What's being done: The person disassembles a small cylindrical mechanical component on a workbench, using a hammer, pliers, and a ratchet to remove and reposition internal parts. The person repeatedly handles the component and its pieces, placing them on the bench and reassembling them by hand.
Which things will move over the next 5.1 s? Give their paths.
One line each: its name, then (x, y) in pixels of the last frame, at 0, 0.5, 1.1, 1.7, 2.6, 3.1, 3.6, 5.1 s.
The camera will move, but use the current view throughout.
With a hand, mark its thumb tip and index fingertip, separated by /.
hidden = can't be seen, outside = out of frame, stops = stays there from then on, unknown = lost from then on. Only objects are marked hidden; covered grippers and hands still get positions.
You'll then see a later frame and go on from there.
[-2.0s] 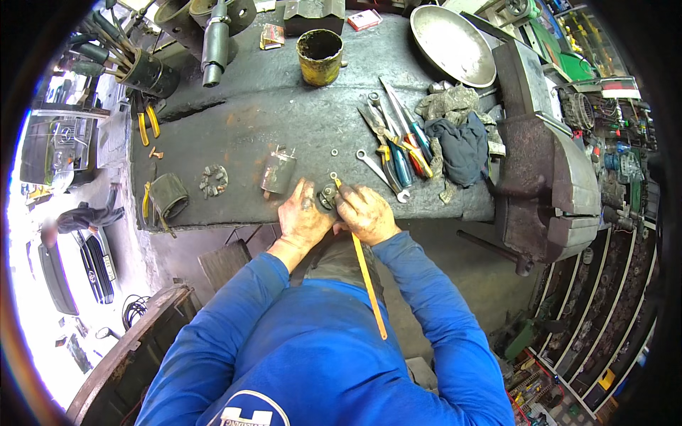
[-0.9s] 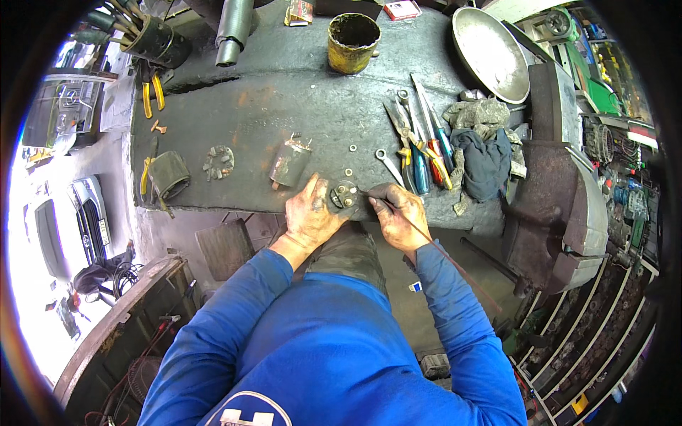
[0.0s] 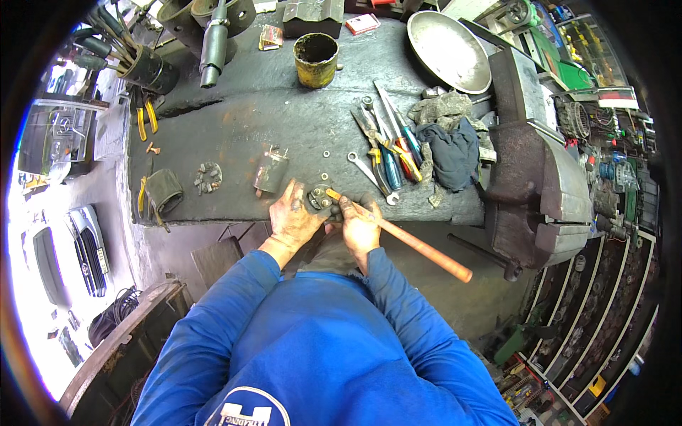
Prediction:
small round solenoid component with terminal studs: (320, 198) (319, 195) (288, 213) (235, 212) (205, 216) (201, 212) (230, 209) (202, 209)
orange hacksaw blade: (399, 233) (457, 217) (456, 112) (472, 89) (467, 135) stops
long-nose pliers with worn yellow handles: (376, 142) (376, 142) (376, 142) (376, 142) (376, 142) (386, 148) (280, 221) (280, 256)
left hand: (326, 211)/(300, 183) (327, 211)/(301, 185) (300, 226)/(289, 196) (249, 235)/(228, 190) (217, 242)/(202, 191) (196, 235)/(202, 180) (205, 197)/(230, 189) (186, 197)/(211, 189)
right hand: (341, 198)/(342, 199) (391, 170)/(391, 172) (441, 145)/(437, 147) (455, 136)/(454, 139) (383, 169)/(402, 139) (392, 169)/(406, 159) (332, 233)/(322, 213) (335, 250)/(331, 240)

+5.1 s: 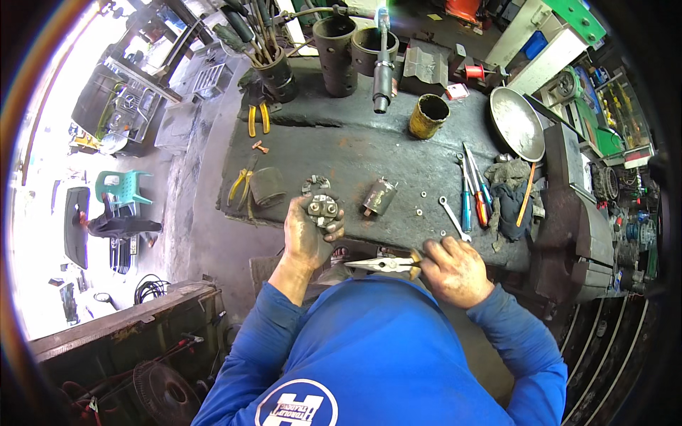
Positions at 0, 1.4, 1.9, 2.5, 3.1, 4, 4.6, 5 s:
small round solenoid component with terminal studs: (323, 210) (348, 204) (352, 206) (337, 207) (321, 213) (293, 199) (333, 233) (329, 231)
long-nose pliers with worn yellow handles: (388, 264) (388, 228) (390, 230) (368, 234) (342, 248) (466, 224) (492, 195) (491, 190)
left hand: (310, 195)/(336, 196) (335, 186)/(350, 184) (338, 190)/(355, 187) (321, 190)/(336, 189) (307, 195)/(325, 195) (279, 188)/(300, 185) (317, 224)/(334, 214) (341, 246)/(327, 218)
right hand: (430, 268)/(430, 258) (422, 251)/(427, 238) (426, 253)/(432, 239) (407, 261)/(415, 249) (377, 278)/(386, 265) (468, 249)/(477, 244) (486, 219)/(501, 208) (475, 223)/(487, 211)

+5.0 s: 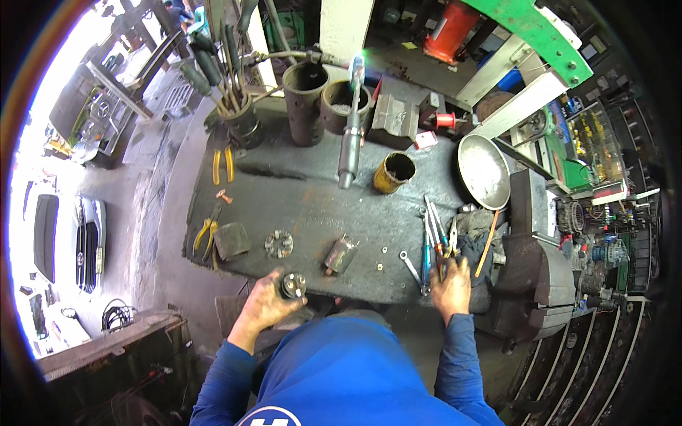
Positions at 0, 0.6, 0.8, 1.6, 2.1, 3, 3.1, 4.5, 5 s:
small round solenoid component with terminal studs: (292, 285) (293, 267) (278, 270) (258, 267) (237, 285) (218, 292) (219, 292) (308, 284) (314, 281)
left hand: (305, 301)/(290, 272) (301, 284)/(289, 246) (303, 286)/(282, 250) (288, 274)/(276, 242) (272, 286)/(258, 255) (260, 292)/(243, 257) (260, 292)/(242, 257) (324, 285)/(306, 246) (323, 277)/(310, 248)
right hand: (435, 273)/(448, 261) (423, 188)/(408, 168) (419, 181)/(406, 170) (424, 186)/(410, 176) (421, 195)/(411, 168) (417, 197)/(410, 171) (417, 196)/(411, 171) (341, 321)/(339, 276) (339, 318)/(334, 279)

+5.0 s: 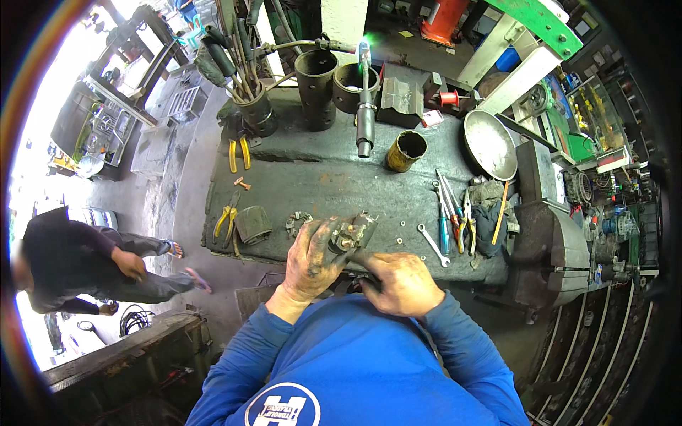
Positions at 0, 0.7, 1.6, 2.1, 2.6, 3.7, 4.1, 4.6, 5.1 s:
small round solenoid component with terminal studs: (343, 240) (326, 232) (313, 262) (323, 259) (329, 249) stops
left hand: (346, 249)/(334, 217) (341, 242)/(319, 218) (325, 272)/(301, 251) (335, 274)/(306, 243) (339, 264)/(316, 235) (271, 206)/(253, 193) (283, 72)/(279, 68) (283, 54)/(276, 53) (284, 54)/(281, 54)
right hand: (366, 287)/(358, 248) (438, 267)/(442, 241) (413, 196)/(427, 154) (469, 224)/(477, 210) (485, 242)/(491, 237) (422, 171)/(423, 160) (389, 123)/(364, 131) (377, 119)/(361, 126) (379, 116)/(362, 122)

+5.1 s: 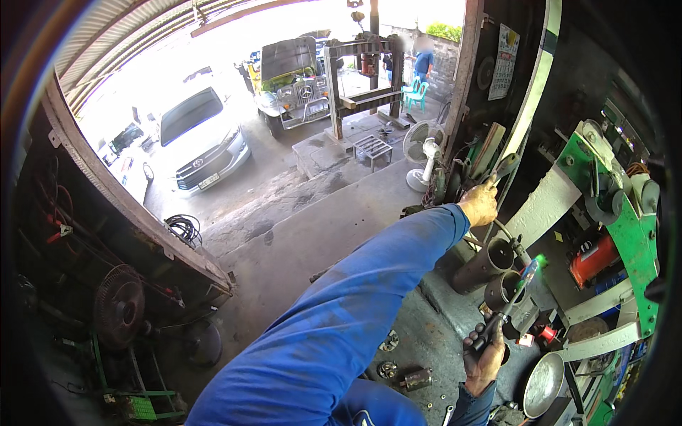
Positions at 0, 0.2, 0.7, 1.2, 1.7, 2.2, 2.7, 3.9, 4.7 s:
small round solenoid component with terminal studs: (387, 370) (387, 370) (387, 370) (387, 370) (387, 370) (387, 370) (385, 368) (409, 417) (405, 417)
large hammer-like soldering iron with dark handle: (505, 311) (505, 311) (505, 310) (503, 312) (506, 309) (492, 377) (422, 423) outside outside
left hand: (483, 214)/(480, 210) (483, 214)/(481, 210) (483, 214)/(479, 210) (483, 213)/(479, 208) (490, 214)/(492, 206) (371, 373)/(383, 348) (381, 380)/(384, 354) (398, 420)/(418, 409) (396, 420)/(415, 413)
right hand: (501, 321)/(488, 315) (501, 321)/(488, 316) (501, 321)/(487, 316) (500, 321)/(486, 316) (503, 316)/(493, 311) (474, 401)/(476, 398) outside outside outside

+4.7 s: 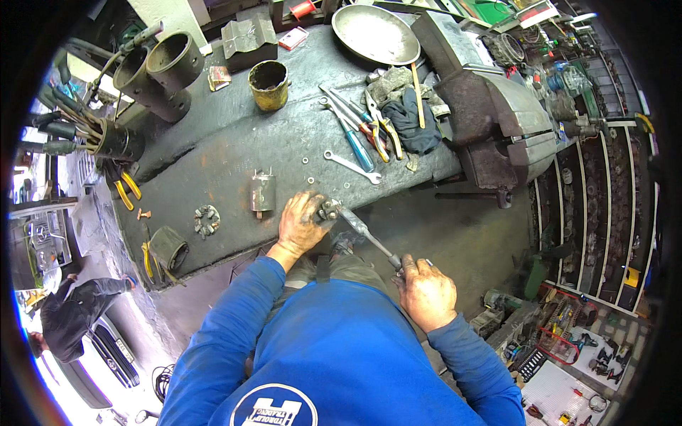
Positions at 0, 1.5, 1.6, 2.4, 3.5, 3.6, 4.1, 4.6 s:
large hammer-like soldering iron with dark handle: (378, 245) (380, 254) (381, 255) (373, 260) (370, 259) (370, 259) (371, 257) (376, 257)
right hand: (400, 281)/(407, 258) (397, 293)/(407, 270) (397, 294)/(406, 271) (384, 294)/(397, 277) (389, 297)/(398, 291) (388, 297)/(398, 290) (390, 296)/(400, 282) (393, 290)/(402, 276)

